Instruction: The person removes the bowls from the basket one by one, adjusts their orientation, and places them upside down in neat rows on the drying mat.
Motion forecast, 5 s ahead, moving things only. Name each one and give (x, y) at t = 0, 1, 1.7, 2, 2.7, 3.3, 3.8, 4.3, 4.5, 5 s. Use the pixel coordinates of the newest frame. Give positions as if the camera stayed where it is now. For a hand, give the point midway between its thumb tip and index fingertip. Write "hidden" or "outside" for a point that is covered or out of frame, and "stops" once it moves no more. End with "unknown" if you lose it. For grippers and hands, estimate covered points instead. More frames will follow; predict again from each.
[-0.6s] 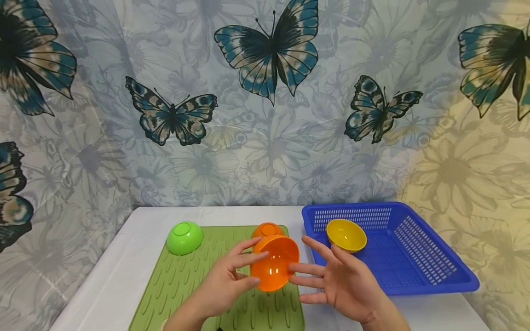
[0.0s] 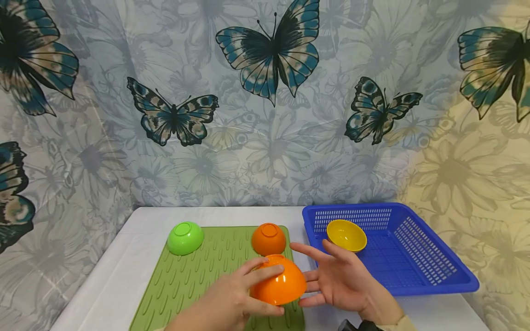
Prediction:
orange plastic bowl: (278, 280) (286, 294) (280, 265) (273, 267) (222, 282) (177, 292) (172, 295) (169, 298) stops
left hand: (276, 312) outside (286, 274) (278, 271) (226, 278) (180, 288) (171, 290) (171, 293) (177, 292) (179, 292)
right hand: (315, 245) (302, 269) (294, 260) (286, 268) (239, 278) (195, 285) (193, 285) (190, 290) stops

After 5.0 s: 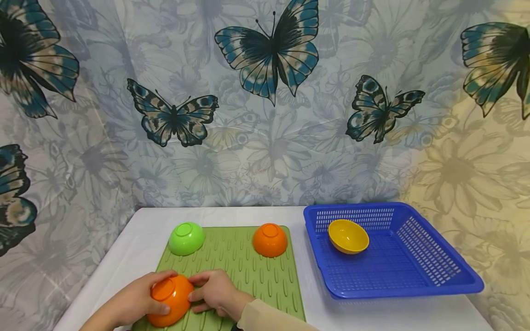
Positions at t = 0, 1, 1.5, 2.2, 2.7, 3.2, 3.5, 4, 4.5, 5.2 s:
right hand: (192, 292) (214, 272) (280, 228) (391, 203) (390, 218) (376, 225) (371, 228) (369, 232) (365, 237) (368, 233)

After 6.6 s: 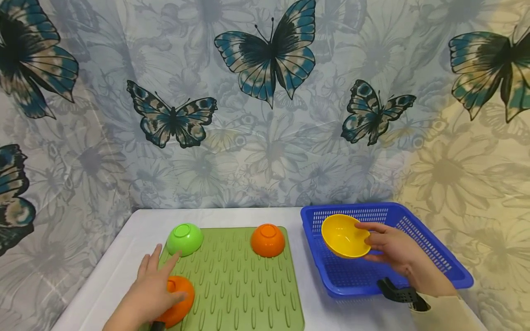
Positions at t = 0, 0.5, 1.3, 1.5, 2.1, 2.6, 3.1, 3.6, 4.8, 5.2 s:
yellow plastic bowl: (346, 236) (306, 255) (281, 271) (279, 271) (267, 264) (270, 274) (273, 281) (272, 300) (273, 289) (266, 290)
left hand: (192, 276) (253, 260) (271, 267) (269, 266) (262, 263) (266, 285) (271, 309) outside (273, 288) (269, 286)
right hand: (365, 233) (328, 249) (305, 265) (303, 265) (313, 251) (311, 257) (300, 266) (290, 283) (290, 277) (285, 281)

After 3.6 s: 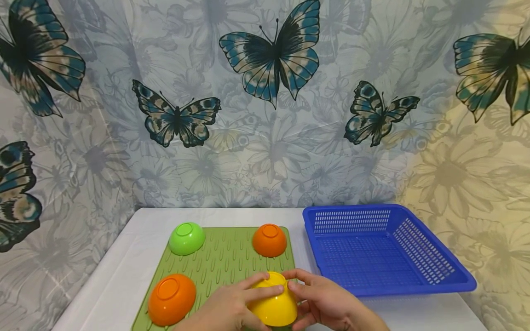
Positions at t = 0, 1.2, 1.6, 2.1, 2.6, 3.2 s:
yellow plastic bowl: (273, 299) (274, 288) (267, 289) (263, 291) (262, 294) (263, 296)
left hand: outside (275, 287) (270, 286) (267, 288) stops
right hand: (292, 283) (291, 277) (287, 281) (285, 284) (282, 290) (284, 292)

